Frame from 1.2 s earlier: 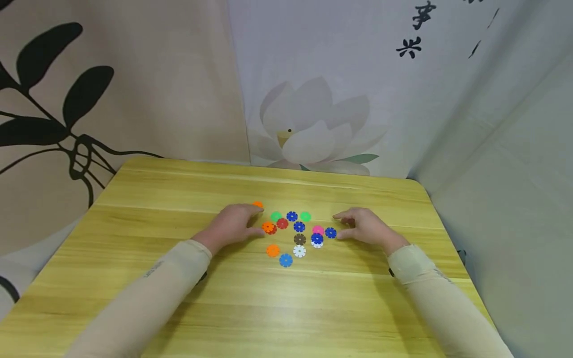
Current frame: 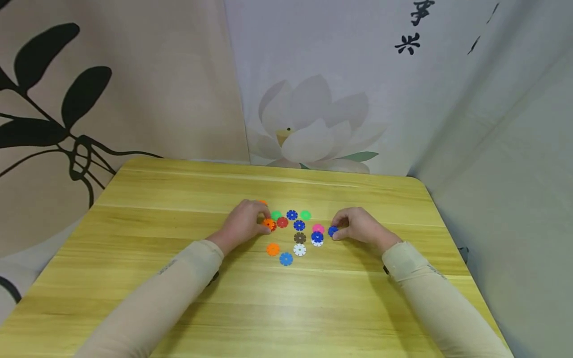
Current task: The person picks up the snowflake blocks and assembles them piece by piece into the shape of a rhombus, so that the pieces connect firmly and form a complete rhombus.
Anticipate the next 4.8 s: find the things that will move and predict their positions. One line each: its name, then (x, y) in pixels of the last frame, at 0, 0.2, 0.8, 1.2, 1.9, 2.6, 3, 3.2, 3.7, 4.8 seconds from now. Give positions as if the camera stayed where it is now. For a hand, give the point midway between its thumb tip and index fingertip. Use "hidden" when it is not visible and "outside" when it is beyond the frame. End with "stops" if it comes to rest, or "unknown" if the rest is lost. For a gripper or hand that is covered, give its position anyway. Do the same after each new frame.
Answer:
orange snowflake block: (269, 224) (269, 223) (283, 203) (286, 202) (286, 204) (285, 210) (280, 209) (282, 210) (285, 213) (286, 212)
dark blue snowflake block: (333, 231) (333, 231) (300, 202) (297, 202) (294, 203) (292, 207) (289, 206) (290, 207) stops
dark blue snowflake block: (317, 237) (317, 237) (317, 237) (317, 237) (317, 237) (317, 237) (317, 237) (316, 236) (320, 234) (304, 206)
left hand: (266, 227) (265, 225) (279, 202) (280, 199) (281, 201) (280, 206) (275, 204) (276, 206) (280, 209) (281, 208)
right hand: (326, 232) (327, 231) (297, 203) (293, 203) (291, 205) (288, 209) (303, 213) (308, 234) (312, 234) (302, 205)

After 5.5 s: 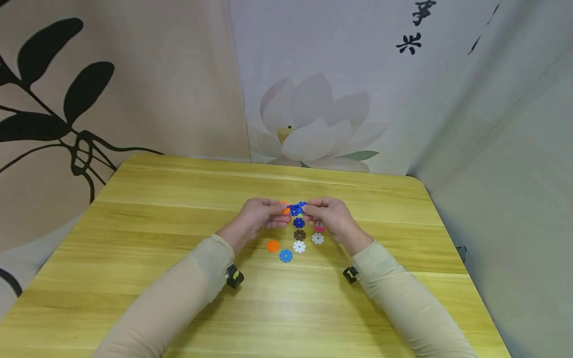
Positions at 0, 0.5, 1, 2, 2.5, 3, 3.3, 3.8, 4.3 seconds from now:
orange snowflake block: (286, 210) (284, 211) (278, 210) (270, 204) (274, 202) (271, 202) (273, 203) (271, 209) (271, 208)
dark blue snowflake block: (294, 208) (292, 208) (287, 207) (284, 210) (288, 207) (286, 207) (286, 206) (280, 205) (280, 207)
dark blue snowflake block: (303, 205) (300, 206) (295, 209) (290, 209) (294, 207) (292, 208) (292, 207) (289, 204) (288, 204)
white snowflake block: (318, 239) (318, 239) (318, 239) (303, 211) (303, 207) (298, 207) (300, 207) (297, 203) (296, 203)
left hand: (281, 206) (280, 206) (280, 202) (282, 202) (286, 199) (283, 197) (285, 199) (276, 198) (275, 196)
right hand: (298, 206) (296, 209) (299, 218) (297, 210) (298, 209) (294, 209) (295, 208) (307, 209) (313, 230)

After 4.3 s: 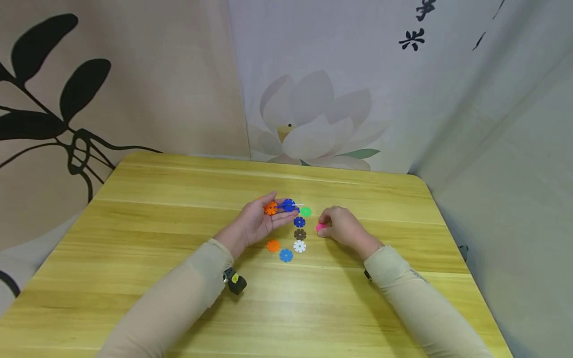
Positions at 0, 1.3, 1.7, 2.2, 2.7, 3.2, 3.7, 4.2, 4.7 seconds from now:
orange snowflake block: (271, 208) (268, 203) (265, 204) (267, 205) (269, 205) (273, 206) (268, 204) (272, 213) (275, 224)
dark blue snowflake block: (280, 206) (277, 200) (274, 199) (276, 201) (277, 201) (280, 201) (278, 202) (281, 210) (284, 218)
pink snowflake block: (321, 228) (319, 221) (305, 198) (307, 199) (303, 197) (306, 197) (304, 199) stops
left hand: (275, 195) (264, 186) (264, 187) (272, 190) (274, 192) (279, 193) (279, 191) (282, 199) (287, 208)
right hand: (313, 229) (313, 218) (303, 196) (305, 195) (303, 194) (302, 194) stops

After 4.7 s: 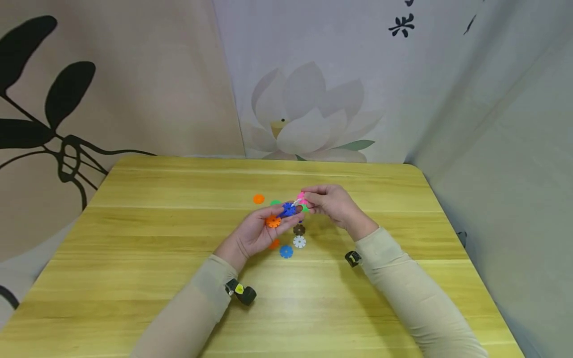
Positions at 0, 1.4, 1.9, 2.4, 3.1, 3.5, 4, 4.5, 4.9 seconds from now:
orange snowflake block: (273, 221) (268, 230) (271, 229) (268, 235) (259, 236) (261, 236) stops
dark blue snowflake block: (281, 215) (273, 221) (275, 220) (275, 227) (266, 228) (268, 228) stops
dark blue snowflake block: (289, 209) (277, 213) (278, 212) (282, 221) (272, 221) (275, 221) stops
white snowflake block: (296, 203) (282, 204) (281, 202) (288, 213) (280, 214) (283, 213) stops
pink snowflake block: (303, 198) (286, 197) (284, 194) (294, 208) (287, 209) (290, 208) stops
left hand: (284, 204) (273, 193) (276, 192) (282, 205) (279, 205) (284, 207) (283, 204) (285, 204) (288, 205)
right hand: (297, 194) (298, 205) (301, 212) (302, 213) (302, 206) (296, 202) stops

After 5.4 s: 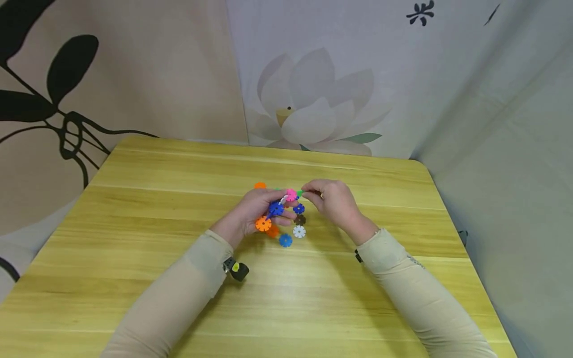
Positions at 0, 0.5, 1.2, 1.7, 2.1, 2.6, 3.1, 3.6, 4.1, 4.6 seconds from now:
white snowflake block: (284, 200) (282, 200) (284, 199) (282, 202) (275, 202) stops
pink snowflake block: (291, 195) (290, 194) (291, 194) (288, 197) (279, 196) stops
green snowflake block: (300, 193) (298, 194) (297, 192) (295, 193) (286, 190) (279, 186) (280, 188) stops
dark blue snowflake block: (299, 208) (299, 208) (299, 208) (299, 208) (299, 208) (300, 211) (302, 213) (306, 214) (306, 214) (305, 193)
left hand: (286, 194) (284, 193) (286, 192) (287, 192) (279, 187) (275, 184) (275, 184) (278, 185) stops
right hand: (297, 193) (297, 193) (295, 192) (293, 190) (298, 191) (292, 213) (293, 214) (297, 216) (297, 217) (300, 192)

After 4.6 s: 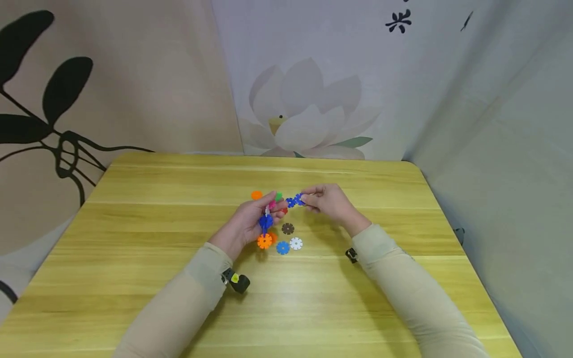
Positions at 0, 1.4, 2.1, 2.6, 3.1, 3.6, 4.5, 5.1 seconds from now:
dark blue snowflake block: (300, 199) (287, 196) (288, 198) (288, 201) (286, 199) (282, 197) stops
left hand: (274, 194) (280, 198) (280, 200) (280, 204) (280, 200) (273, 195) (269, 193) (268, 194)
right hand: (295, 198) (285, 193) (285, 197) (283, 201) (283, 196) (288, 191) (287, 207) (288, 207)

